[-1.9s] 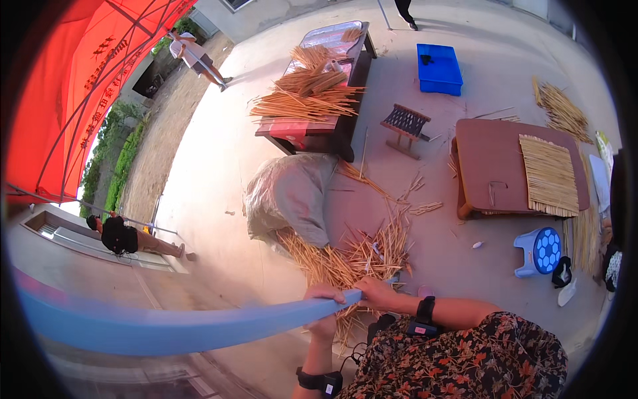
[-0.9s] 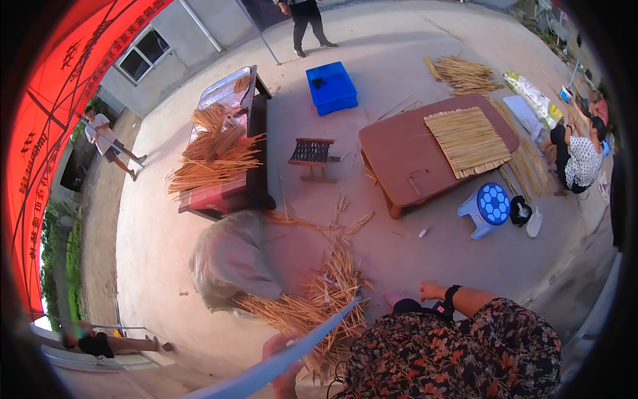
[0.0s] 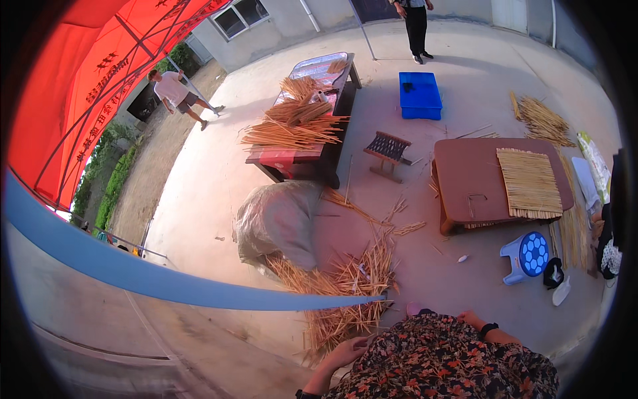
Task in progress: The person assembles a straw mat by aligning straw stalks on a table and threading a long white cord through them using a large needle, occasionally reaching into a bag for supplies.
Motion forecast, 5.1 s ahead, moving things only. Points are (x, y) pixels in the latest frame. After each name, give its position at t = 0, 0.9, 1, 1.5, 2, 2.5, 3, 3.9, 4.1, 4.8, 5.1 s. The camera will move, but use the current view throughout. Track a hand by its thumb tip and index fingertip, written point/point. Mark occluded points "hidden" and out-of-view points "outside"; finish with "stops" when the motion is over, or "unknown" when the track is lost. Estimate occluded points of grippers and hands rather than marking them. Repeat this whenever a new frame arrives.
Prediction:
low reddish-brown table: (495, 181) (495, 181) (495, 181) (495, 181) (495, 181) (495, 181) (495, 181) (491, 206) (489, 205) (474, 209) (465, 209)
stitched straw mat: (529, 184) (529, 184) (529, 184) (529, 184) (529, 184) (529, 184) (529, 184) (530, 192) (528, 190) (515, 196) (504, 196)
left hand: (367, 347)/(365, 337) (358, 371)/(361, 365) (378, 364)/(380, 359) (447, 341)/(445, 339) (464, 308)/(461, 307) (490, 288)/(483, 286) (452, 227)/(448, 231) (447, 192)/(443, 195) (444, 193)/(441, 194) (420, 194)/(419, 195) (401, 190)/(401, 194)
right hand: (456, 322)/(456, 322) (443, 372)/(443, 371) (447, 375)/(447, 374) (483, 364)/(482, 363) (541, 234)/(540, 229) (557, 242)/(554, 244) (523, 272)/(520, 276) (506, 229)/(500, 233) (505, 229)/(499, 232) (486, 234)/(478, 237) (466, 232)/(457, 235)

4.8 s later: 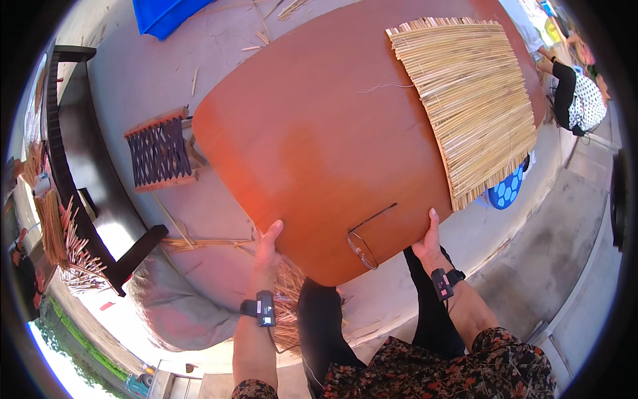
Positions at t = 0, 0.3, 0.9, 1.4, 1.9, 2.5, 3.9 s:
low reddish-brown table: (379, 125) (363, 138) (359, 140) (359, 134) (331, 151) (376, 124) (376, 124)
stitched straw mat: (471, 105) (453, 119) (450, 121) (453, 125) (417, 143) (437, 147) (437, 147)
left hand: (276, 225)/(272, 211) (239, 235)/(244, 225) (235, 229)/(238, 218) (236, 232)/(239, 219) (199, 250)/(209, 240) (284, 328)/(277, 316) (420, 320)/(417, 320)
right hand: (435, 209)/(417, 204) (400, 232)/(382, 227) (392, 234)/(375, 229) (389, 234)/(373, 232) (344, 261)/(329, 258) (390, 315)/(388, 311) (509, 177)/(512, 156)

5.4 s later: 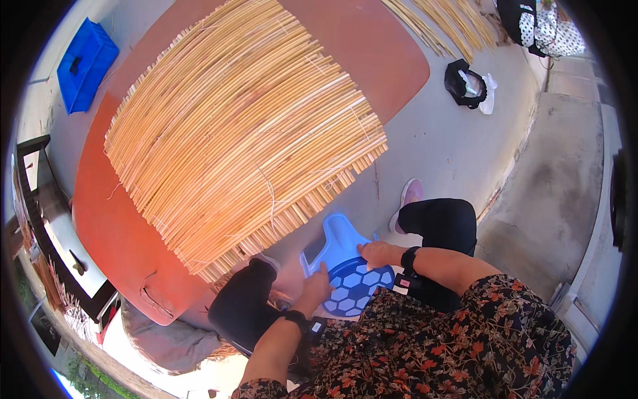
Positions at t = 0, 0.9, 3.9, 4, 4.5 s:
stitched straw mat: (239, 135) (239, 135) (236, 163) stops
blue plastic stool with hexagon pattern: (349, 274) (335, 285) stops
white cord with needle: (270, 199) (270, 199) (270, 199) (270, 199) (270, 218)
left hand: (333, 301)/(319, 275) (325, 274)/(316, 260) (260, 255)/(230, 239) (270, 254)/(237, 233) (275, 254)/(243, 233)
right hand: (367, 279)/(361, 262) (354, 253)/(354, 249) (334, 187)/(330, 189) (338, 184)/(333, 190) (263, 194)/(272, 184)

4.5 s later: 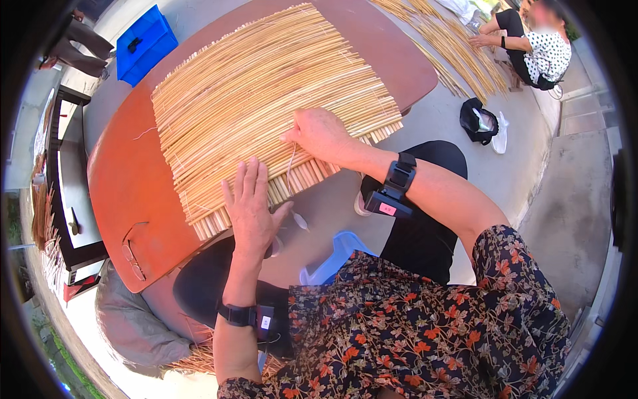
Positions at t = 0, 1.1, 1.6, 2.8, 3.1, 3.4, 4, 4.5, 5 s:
low reddish-brown table: (239, 125) (239, 125) (239, 125) (239, 125) (239, 125) (239, 125) (239, 125) (205, 131) (208, 142)
stitched straw mat: (269, 112) (269, 112) (269, 112) (285, 108) (281, 74) (289, 72) (308, 144) (324, 133) (320, 132)
white cord with needle: (291, 165) (337, 257) (341, 239) (365, 218) (389, 194) (381, 179) hidden hidden hidden
left hand: (285, 204)/(262, 164) (337, 263)/(340, 245) (249, 224)/(230, 177) (224, 209)/(227, 171) (183, 178)/(188, 139) (203, 190)/(209, 147) (187, 305)/(195, 283) (178, 236)/(180, 219) (190, 241)/(189, 223)
right hand: (291, 134)/(301, 130) (381, 272)/(374, 272) (386, 277)/(383, 279) (430, 242)/(428, 243) (448, 239)/(449, 238) (460, 205)/(459, 205) (356, 191)/(331, 194) (374, 188)/(355, 190) (370, 188)/(348, 189)

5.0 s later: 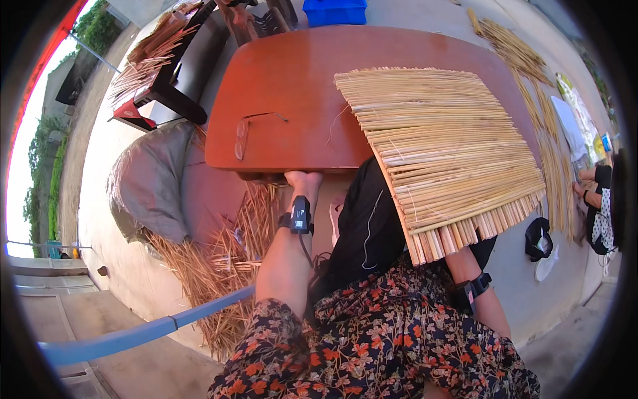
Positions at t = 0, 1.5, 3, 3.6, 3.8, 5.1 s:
low reddish-brown table: (364, 100) (347, 72) stops
stitched straw mat: (444, 155) (431, 182) (352, 34) (341, 39) (334, 36) (333, 50)
white cord with needle: hidden hidden (408, 142) (391, 83) (389, 76) (415, 149)
left hand: (286, 154)/(297, 142) (351, 198)/(333, 174) (215, 82)/(207, 56) (156, 187)/(158, 114) (146, 167)/(158, 102) (217, 213)/(158, 137)
right hand: (456, 214)/(440, 205) (450, 215)/(439, 210) (444, 116)/(439, 121) (440, 112)/(426, 91) (436, 105)/(424, 84) (457, 119)/(442, 104)

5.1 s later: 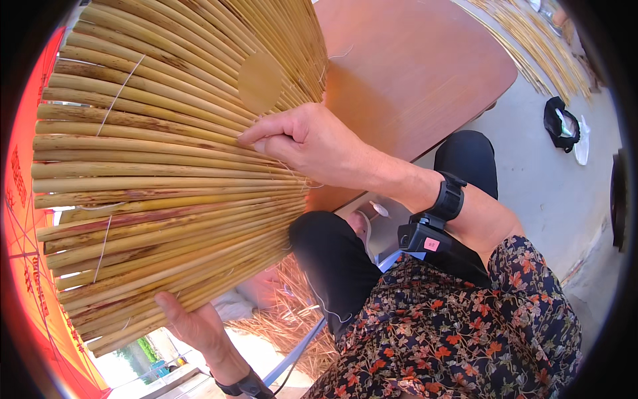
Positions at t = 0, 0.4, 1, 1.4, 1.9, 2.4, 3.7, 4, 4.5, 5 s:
stitched straw mat: (184, 160) (217, 113) (332, 119) (320, 137) stops
white cord with needle: (289, 170) (374, 208) (443, 258) (444, 239) (305, 269) (284, 259) stops
left hand: (154, 296)/(138, 272) (221, 186)/(212, 175) (350, 185)/(347, 157) (389, 262)/(397, 252) (297, 311)/(310, 309) (326, 276)/(332, 268) (280, 274)/(281, 267) (251, 275)/(255, 269) (383, 221)/(382, 216) (382, 229)/(381, 227)
right hand: (263, 142)/(249, 139) (480, 221)/(468, 224) (499, 302)/(494, 304) (546, 270)/(535, 271) (503, 135)/(490, 135) (318, 240)/(323, 238) (364, 240)/(365, 236) (395, 229)/(396, 226) (392, 262)/(393, 259) (391, 261)/(389, 259)

